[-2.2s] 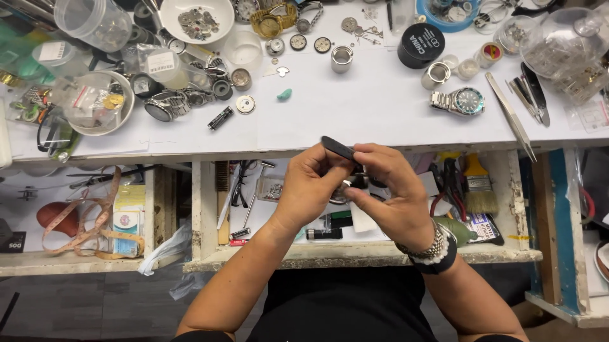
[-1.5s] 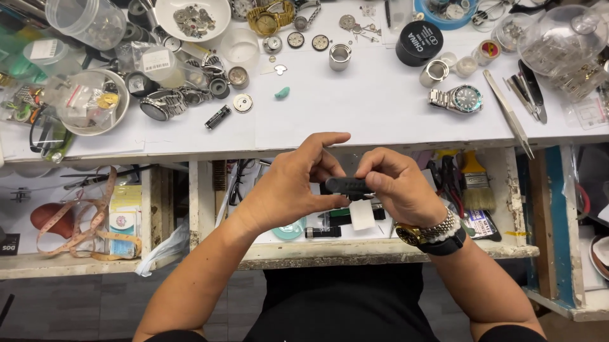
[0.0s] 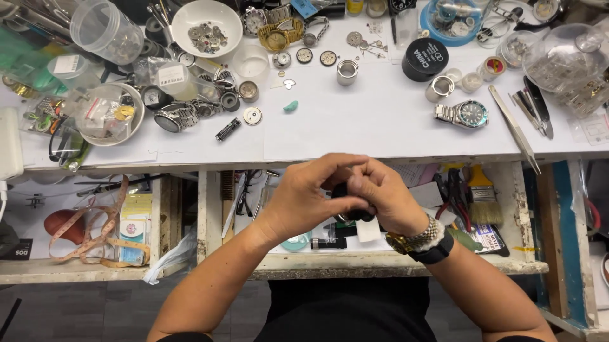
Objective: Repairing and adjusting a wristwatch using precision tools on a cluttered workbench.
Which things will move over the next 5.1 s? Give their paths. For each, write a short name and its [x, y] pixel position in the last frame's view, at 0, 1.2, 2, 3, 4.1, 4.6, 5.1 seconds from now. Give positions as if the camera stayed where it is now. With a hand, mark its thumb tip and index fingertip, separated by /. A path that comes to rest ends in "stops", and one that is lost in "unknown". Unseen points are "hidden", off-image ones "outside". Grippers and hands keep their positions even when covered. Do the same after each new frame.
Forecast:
black-strap wristwatch: [350, 203] [349, 125] [342, 120] [428, 13] [341, 38] [339, 36] [341, 31]
left hand: [365, 206]/[363, 159] [334, 132]/[337, 123] [319, 122]/[329, 110] [343, 41]/[351, 47] [305, 119]/[316, 112] [309, 117]/[313, 110] [309, 117]/[311, 108]
right hand: [349, 176]/[355, 183] [354, 134]/[355, 122] [349, 131]/[343, 115] [439, 15]/outside [345, 38]/[341, 27] [341, 36]/[337, 21] [349, 27]/[349, 14]

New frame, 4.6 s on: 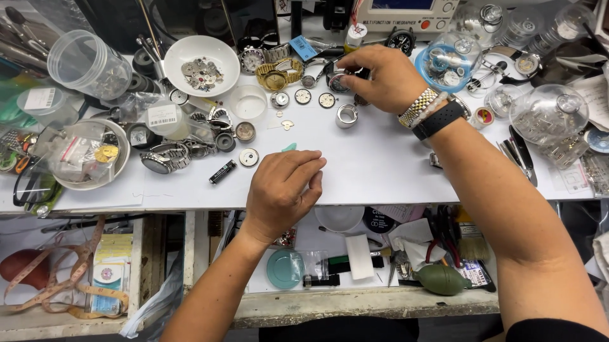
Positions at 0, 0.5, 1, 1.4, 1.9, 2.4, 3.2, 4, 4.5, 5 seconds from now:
steel bracelet watch with teal bezel: [435, 160] [435, 160] [435, 160] [435, 160] [435, 160] [435, 160] [435, 160] [435, 160] [484, 168] [410, 236]
steel cylindrical movement holder: [346, 116] [346, 116] [346, 116] [345, 115] [344, 114] [388, 118] [390, 112] stops
teal putty lump: [289, 147] [289, 147] [289, 147] [289, 147] [289, 147] [289, 147] [289, 147] [376, 127] stops
left hand: [316, 168]/[321, 162] [315, 167]/[319, 160] [307, 132]/[302, 112] [304, 106]/[300, 87] [312, 114]/[305, 93] [305, 179]/[293, 179] [292, 174]/[279, 167] [370, 126]/[375, 122] [374, 203]/[367, 190] [362, 246]/[375, 229]
right hand: [344, 80]/[340, 64] [353, 72]/[353, 59] [335, 93]/[336, 77] [324, 118]/[316, 91] [332, 119]/[325, 88] [374, 128]/[381, 99] [376, 175]/[387, 158] [377, 202]/[380, 193] [461, 180]/[474, 149] [372, 231]/[401, 205]

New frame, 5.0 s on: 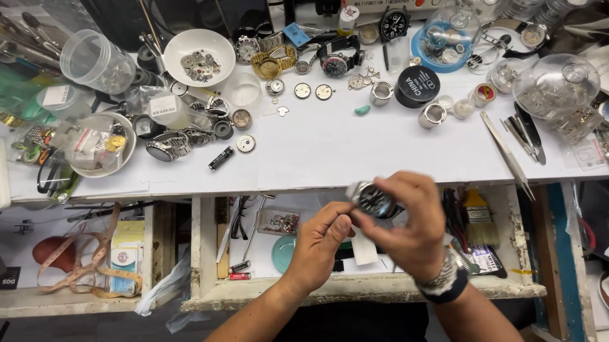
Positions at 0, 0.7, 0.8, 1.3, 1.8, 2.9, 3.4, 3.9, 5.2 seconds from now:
steel bracelet watch with teal bezel: [374, 199] [329, 221] [325, 218] [315, 217] [328, 224] [336, 206] [337, 211] [333, 219] [318, 237]
left hand: [345, 220]/[362, 206] [327, 228]/[325, 223] [316, 216]/[317, 211] [299, 214]/[303, 213] [323, 229]/[322, 225] [263, 214]/[332, 175] [262, 219]/[336, 180] [266, 222]/[339, 184] [308, 215]/[320, 222]
right hand: [359, 208]/[383, 179] [343, 242]/[341, 225] [341, 234]/[344, 215] [329, 233]/[339, 211] [339, 237]/[346, 223] [351, 228]/[349, 227] [351, 228]/[349, 230] [344, 233]/[344, 234] [440, 235]/[451, 229]

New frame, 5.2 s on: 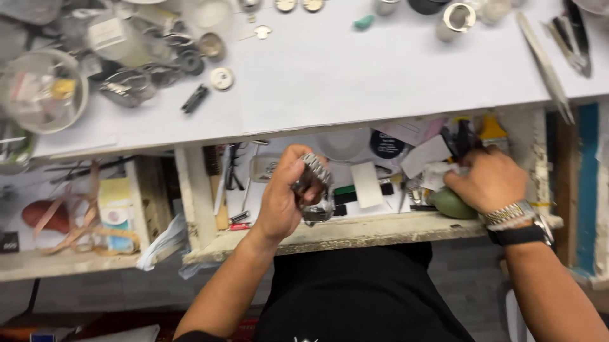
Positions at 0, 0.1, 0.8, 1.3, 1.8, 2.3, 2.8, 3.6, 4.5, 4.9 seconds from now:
steel bracelet watch with teal bezel: [315, 185] [307, 183] [292, 173] [303, 181] [308, 190] [315, 190] [324, 202] [330, 219] stops
red-handled pliers: [464, 147] [471, 149] [496, 161] [370, 231] [353, 223] [357, 222] [359, 231] [361, 248] stops
left hand: [302, 162]/[316, 168] [290, 155]/[306, 160] [271, 138]/[295, 152] [296, 161]/[326, 158] [307, 168]/[337, 177] [313, 170]/[343, 180] [330, 188]/[348, 196] [331, 201]/[351, 216] [334, 203]/[354, 216] [345, 206]/[355, 216]
right hand: [450, 174]/[461, 167] [465, 166]/[480, 174] [484, 181]/[495, 189] [376, 291]/[367, 256] [359, 284]/[368, 243] [362, 282]/[370, 244] [368, 290]/[369, 260] [377, 308]/[372, 278] stops

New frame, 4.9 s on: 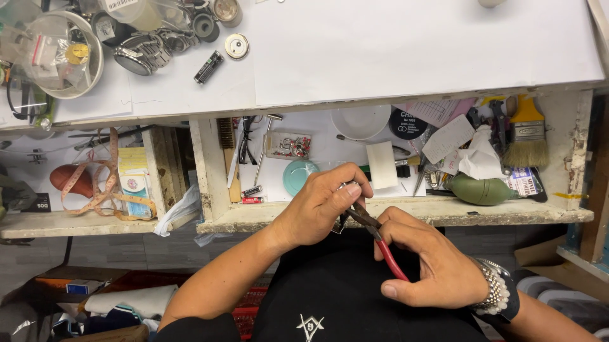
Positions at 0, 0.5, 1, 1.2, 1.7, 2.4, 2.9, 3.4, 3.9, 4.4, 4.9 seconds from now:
steel bracelet watch with teal bezel: [344, 201] [343, 194] [344, 207] [346, 201] [323, 147] [384, 38] [378, 41] [372, 30] stops
red-handled pliers: [375, 233] [375, 239] [371, 255] [372, 243] [485, 144] hidden hidden hidden hidden hidden hidden
white cleaning tissue: [479, 157] [479, 157] [479, 157] [479, 157] [479, 157] [479, 157] [479, 157] [479, 157] [479, 157] [473, 157] [483, 126]
left hand: [358, 186]/[368, 197] [366, 192]/[363, 202] [363, 207]/[354, 218] [366, 198]/[359, 209] [357, 156]/[344, 130] [388, 71]/outside [383, 68]/[376, 0] [380, 62]/outside [380, 55]/outside [378, 52]/[366, 14] [380, 58]/outside
right hand: [382, 287]/[382, 262] [376, 287]/[380, 263] [367, 301]/[387, 270] [374, 285]/[387, 254] [456, 182]/[477, 175] [418, 81]/[453, 50] [392, 9]/[390, 29] [413, 12]/[388, 16] [475, 70]/[465, 74] [453, 162]/[487, 151] [512, 110]/[522, 106]

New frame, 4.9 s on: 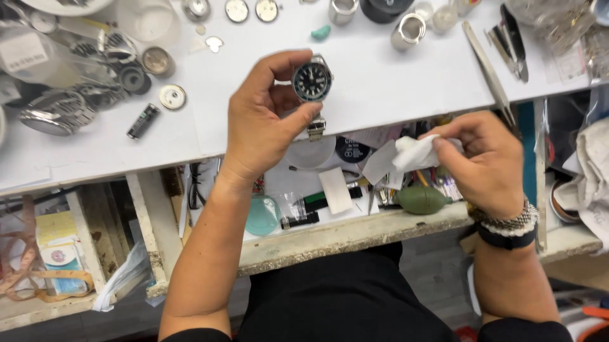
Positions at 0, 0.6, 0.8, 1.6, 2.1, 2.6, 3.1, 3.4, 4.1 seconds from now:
steel bracelet watch with teal bezel: [312, 81] [315, 85] [313, 114] [303, 77] [308, 94] [309, 80] [310, 81] [311, 79] [313, 85]
white cleaning tissue: [416, 152] [323, 109] [320, 94] [388, 162] [409, 168] [409, 168] [409, 168] [409, 168] hidden
white rectangular sponge block: [336, 190] [336, 190] [336, 190] [336, 190] [336, 190] [273, 225] [272, 220] stops
left hand: [319, 105]/[306, 56] [323, 115]/[310, 63] [326, 111]/[315, 63] [312, 100]/[289, 56] [312, 100]/[301, 92] [315, 102]/[303, 63] [316, 106]/[304, 59] [317, 104]/[308, 57] [324, 110]/[310, 57]
right hand: [436, 138]/[442, 133] [308, 102]/[330, 72] [314, 74]/[328, 78] [384, 156]/[382, 146] [328, 195]/[343, 164] [279, 232]/[274, 197] [296, 213]/[291, 192] [317, 188]/[311, 171] [334, 71]/[329, 61]

